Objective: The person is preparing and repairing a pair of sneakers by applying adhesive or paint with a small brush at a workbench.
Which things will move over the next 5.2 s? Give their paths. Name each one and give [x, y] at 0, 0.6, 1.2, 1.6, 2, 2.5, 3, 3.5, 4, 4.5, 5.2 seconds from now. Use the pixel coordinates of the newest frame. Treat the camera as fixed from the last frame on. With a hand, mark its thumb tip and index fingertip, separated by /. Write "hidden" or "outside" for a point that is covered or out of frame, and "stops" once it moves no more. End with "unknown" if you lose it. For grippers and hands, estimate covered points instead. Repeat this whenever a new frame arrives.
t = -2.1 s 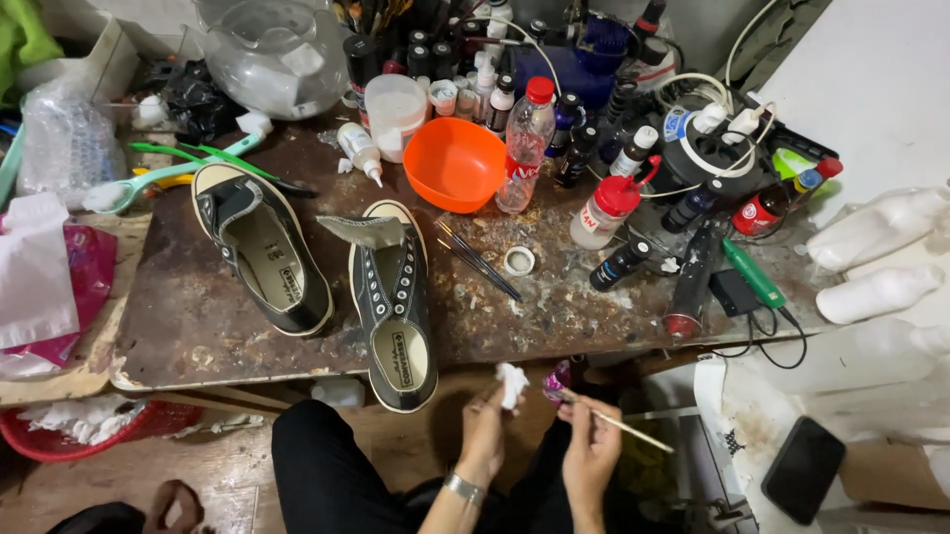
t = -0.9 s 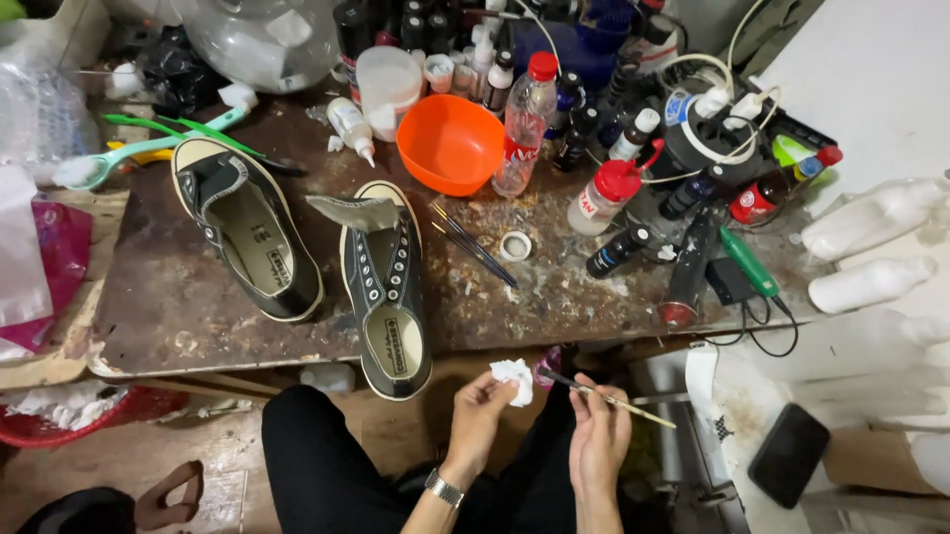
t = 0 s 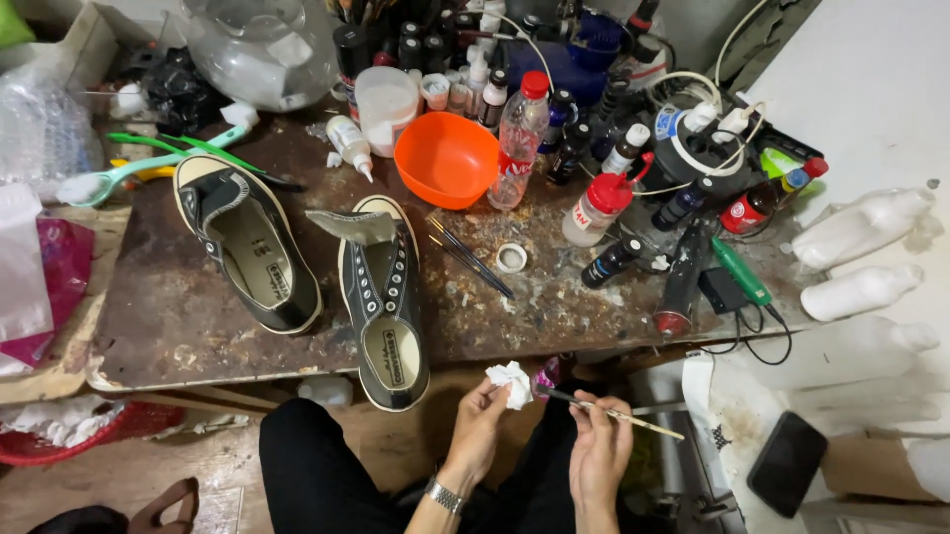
crumpled white tissue: [511, 383] [517, 382] [527, 380] [518, 378] [534, 380] [537, 382] [519, 379] [544, 380] [529, 377] [528, 392] [531, 390]
paintbrush with pale wooden handle: [610, 412] [606, 409] [616, 424] [608, 410] [612, 409] [612, 428] [627, 421] [623, 429] [638, 427] [632, 428] [637, 443]
left hand: [514, 386]/[521, 370] [520, 381]/[526, 379] [536, 382]/[536, 388] [522, 380]/[528, 378] [545, 386]/[540, 387] [544, 381]/[544, 388] [526, 380]/[526, 383] [553, 382]/[546, 394] [536, 382]/[543, 359] [561, 379]/[563, 385] [552, 382]/[554, 381]
right hand: [594, 405]/[595, 405] [600, 405]/[603, 400] [599, 412]/[597, 413] [605, 408]/[608, 404] [610, 406]/[609, 403] [600, 419]/[601, 419] [620, 417]/[621, 416] [611, 422]/[613, 422] [629, 422]/[631, 420] [622, 422]/[625, 422] [620, 429]/[625, 432]

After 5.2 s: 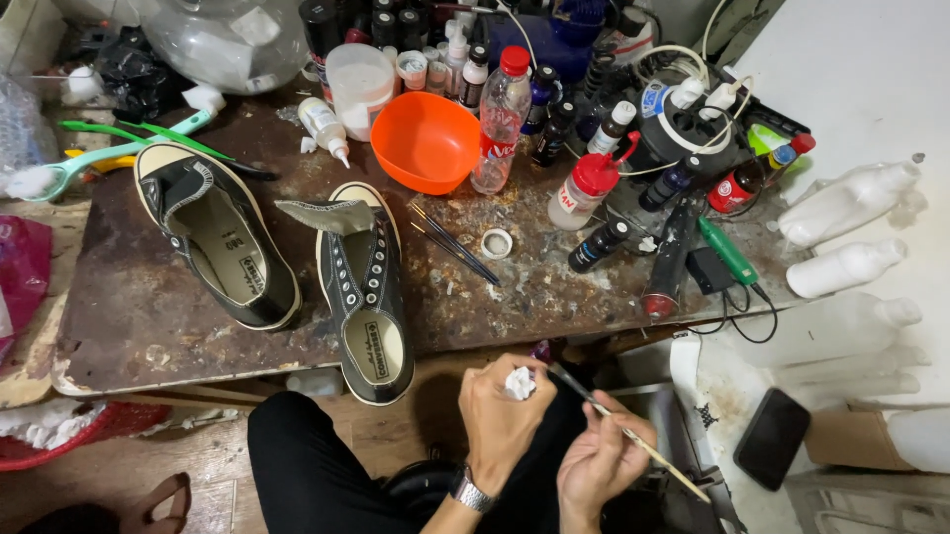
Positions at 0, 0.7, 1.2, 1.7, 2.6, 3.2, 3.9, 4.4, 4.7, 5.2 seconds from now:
crumpled white tissue: [520, 383] [493, 402] [465, 402] [458, 411] [452, 423] [472, 405] [477, 408] [481, 402] stops
paintbrush with pale wooden handle: [628, 432] [615, 323] [530, 220] [539, 232] [533, 228] [535, 203] [530, 216] [536, 201] [535, 200] [547, 213]
left hand: [541, 374]/[543, 373] [494, 419]/[501, 380] [471, 414]/[466, 384] [463, 427]/[470, 391] [458, 441]/[466, 406] [473, 418]/[460, 391] [476, 417]/[475, 395] [483, 414]/[476, 395] [482, 415]/[477, 388] [496, 419]/[489, 385]
right hand: [611, 418]/[615, 421] [567, 306]/[567, 294] [515, 222]/[522, 230] [511, 236]/[513, 234] [500, 241]/[496, 238] [512, 218]/[517, 223] [514, 226]/[515, 222] [513, 217]/[518, 218] [511, 212]/[522, 223] [525, 216]/[530, 223]

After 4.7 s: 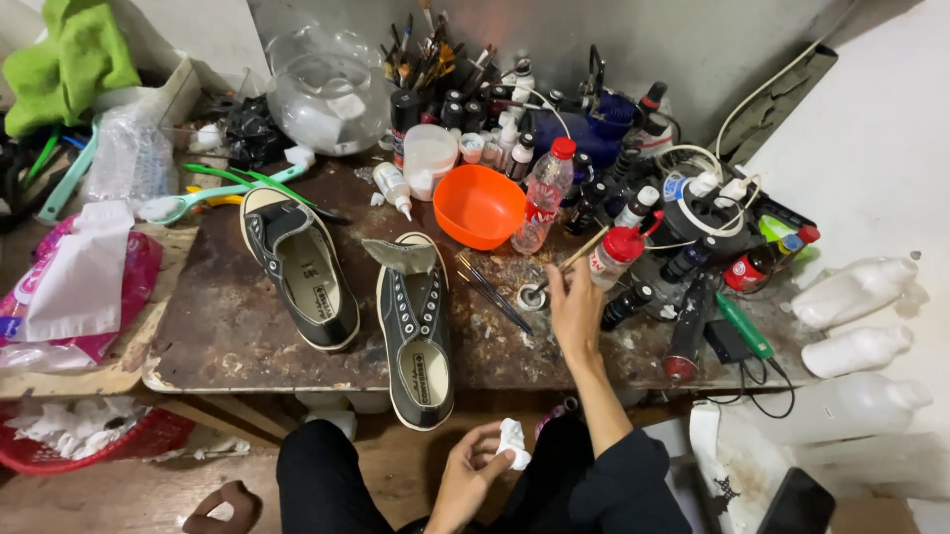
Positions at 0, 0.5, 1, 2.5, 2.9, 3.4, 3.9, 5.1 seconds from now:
crumpled white tissue: [512, 442] [517, 440] [514, 419] [528, 419] [528, 421] [537, 425] [523, 418] [526, 417]
paintbrush with pale wooden handle: [573, 260] [583, 271] [671, 352] [614, 445] [601, 453] [603, 451] [606, 460] [597, 446]
left hand: [513, 452]/[507, 427] [526, 455]/[519, 424] [507, 423]/[511, 409] [530, 420]/[531, 412] [532, 426]/[536, 424] [540, 433]/[545, 433] [529, 419]/[530, 410] [504, 413]/[532, 422]
right hand: [551, 268]/[560, 279] [563, 272]/[567, 279] [624, 339]/[633, 338] [596, 438]/[596, 438] [573, 439]/[576, 443] [592, 443]/[591, 446] [577, 443]/[578, 445] [583, 437]/[583, 437]

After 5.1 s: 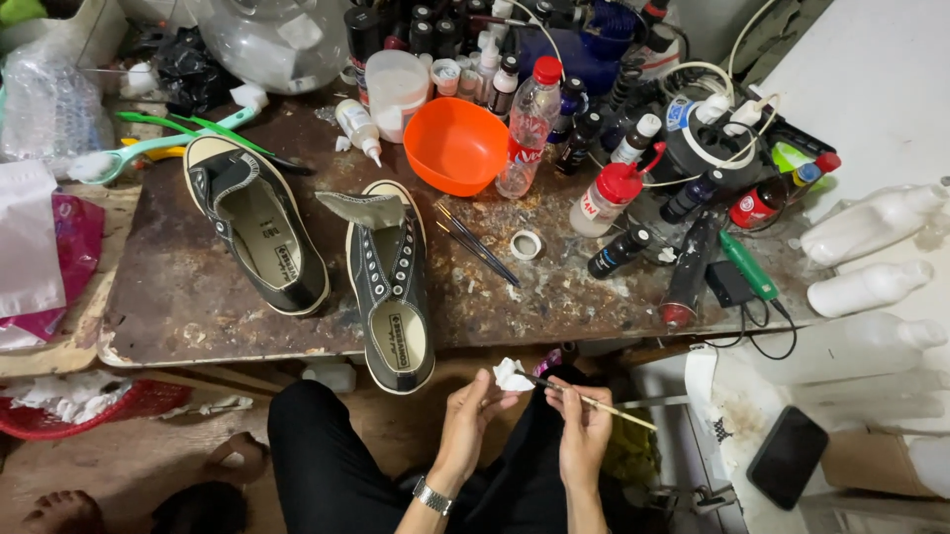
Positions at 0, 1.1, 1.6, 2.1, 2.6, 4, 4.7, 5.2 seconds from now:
crumpled white tissue: [511, 375] [521, 377] [501, 380] [487, 392] [485, 394] [491, 395] stops
paintbrush with pale wooden handle: [586, 399] [577, 395] [578, 427] [534, 320] [530, 307] stops
thin black paintbrush: [481, 243] [481, 243] [481, 243] [481, 243] [458, 231] [559, 242] [559, 227] [557, 223]
left hand: [486, 372]/[517, 380] [514, 382]/[516, 373] [496, 377]/[500, 372] [484, 389]/[485, 381] [479, 391]/[482, 385] [483, 393]/[488, 389] [488, 393]/[491, 389] [491, 393]/[494, 387]
right hand: [572, 390]/[572, 390] [572, 388]/[567, 393] [540, 404]/[543, 398] [585, 306]/[547, 273] [458, 255]/[463, 245] [543, 242]/[531, 239] [539, 234]/[539, 219] [536, 229]/[533, 214]

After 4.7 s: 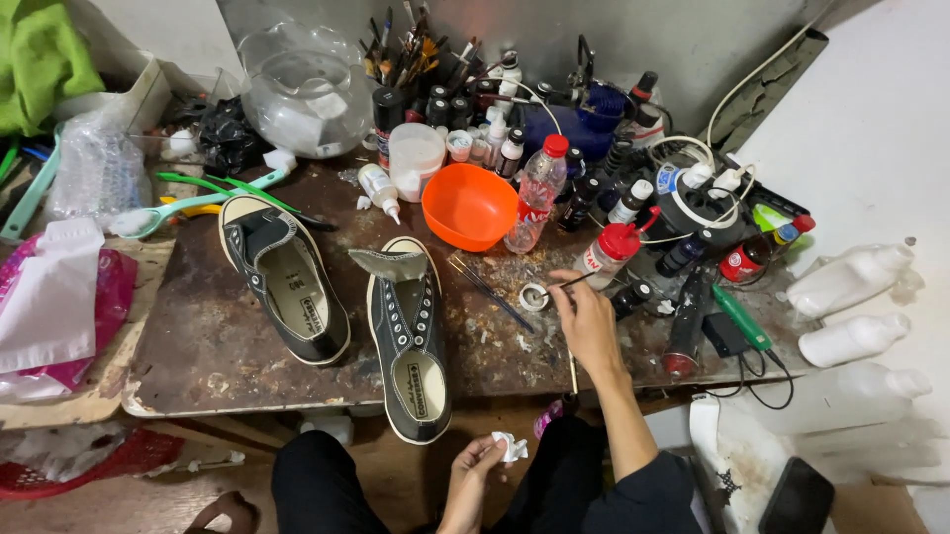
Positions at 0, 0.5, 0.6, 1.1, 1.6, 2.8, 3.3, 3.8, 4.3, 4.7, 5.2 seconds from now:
crumpled white tissue: [511, 446] [513, 447] [512, 446] [512, 446] [514, 445] [515, 447] [516, 446] [519, 443] [529, 424] [547, 423] [544, 425]
thin black paintbrush: [568, 282] [567, 278] [567, 277] [565, 280] [569, 267] [571, 268] [564, 273] [567, 274] [642, 362] [612, 445] [617, 462]
left hand: [503, 444]/[504, 440] [505, 444]/[507, 438] [504, 444]/[506, 438] [504, 443]/[506, 436] [506, 443]/[508, 437] [507, 444]/[509, 438] [508, 443]/[510, 437] [515, 443]/[512, 434] [520, 432]/[520, 417] [546, 437]/[545, 415] [547, 431]/[549, 421]
right hand: [552, 289]/[552, 275] [550, 284]/[546, 270] [554, 281]/[551, 268] [551, 284]/[547, 273] [552, 273]/[556, 264] [558, 273]/[561, 270] [545, 281]/[544, 277] [551, 279]/[557, 279] [626, 357]/[632, 357] [607, 438]/[609, 434] [606, 455]/[608, 449]

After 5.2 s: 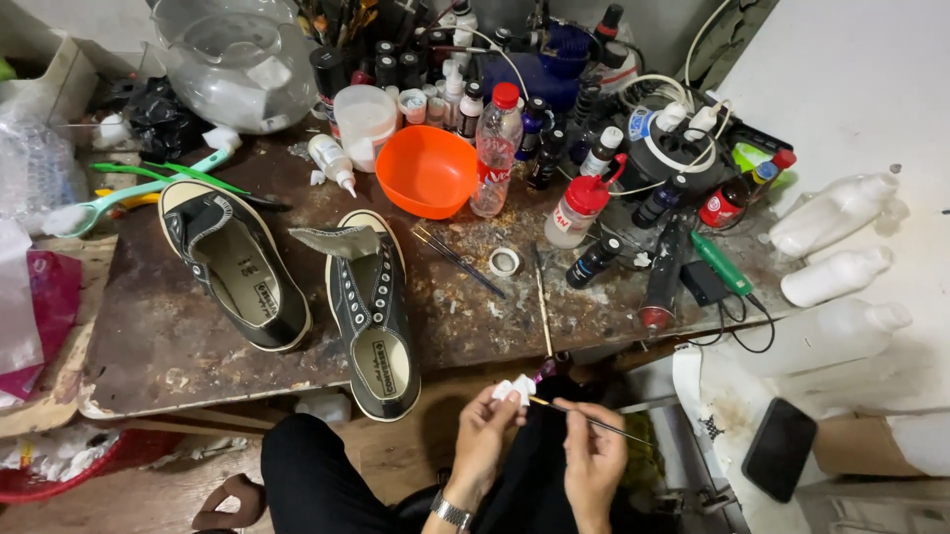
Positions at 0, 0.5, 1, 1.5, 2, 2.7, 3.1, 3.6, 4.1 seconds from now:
thin black paintbrush: [589, 420] [580, 414] [577, 410] [583, 430] [585, 376] [530, 239] [532, 236] [538, 232] [533, 238]
left hand: [517, 396]/[521, 386] [516, 403]/[525, 393] [516, 403]/[527, 394] [522, 400]/[517, 384] [495, 394]/[501, 383] [499, 408]/[501, 403] [500, 407]/[502, 403] [498, 400]/[503, 392] [500, 396]/[505, 390]
right hand: [575, 415]/[578, 409] [579, 415]/[580, 405] [582, 414]/[585, 409] [566, 423]/[560, 413] [590, 368]/[580, 361] [516, 246]/[517, 240] [521, 241]/[523, 228] [525, 238]/[527, 230] [517, 245]/[518, 232]

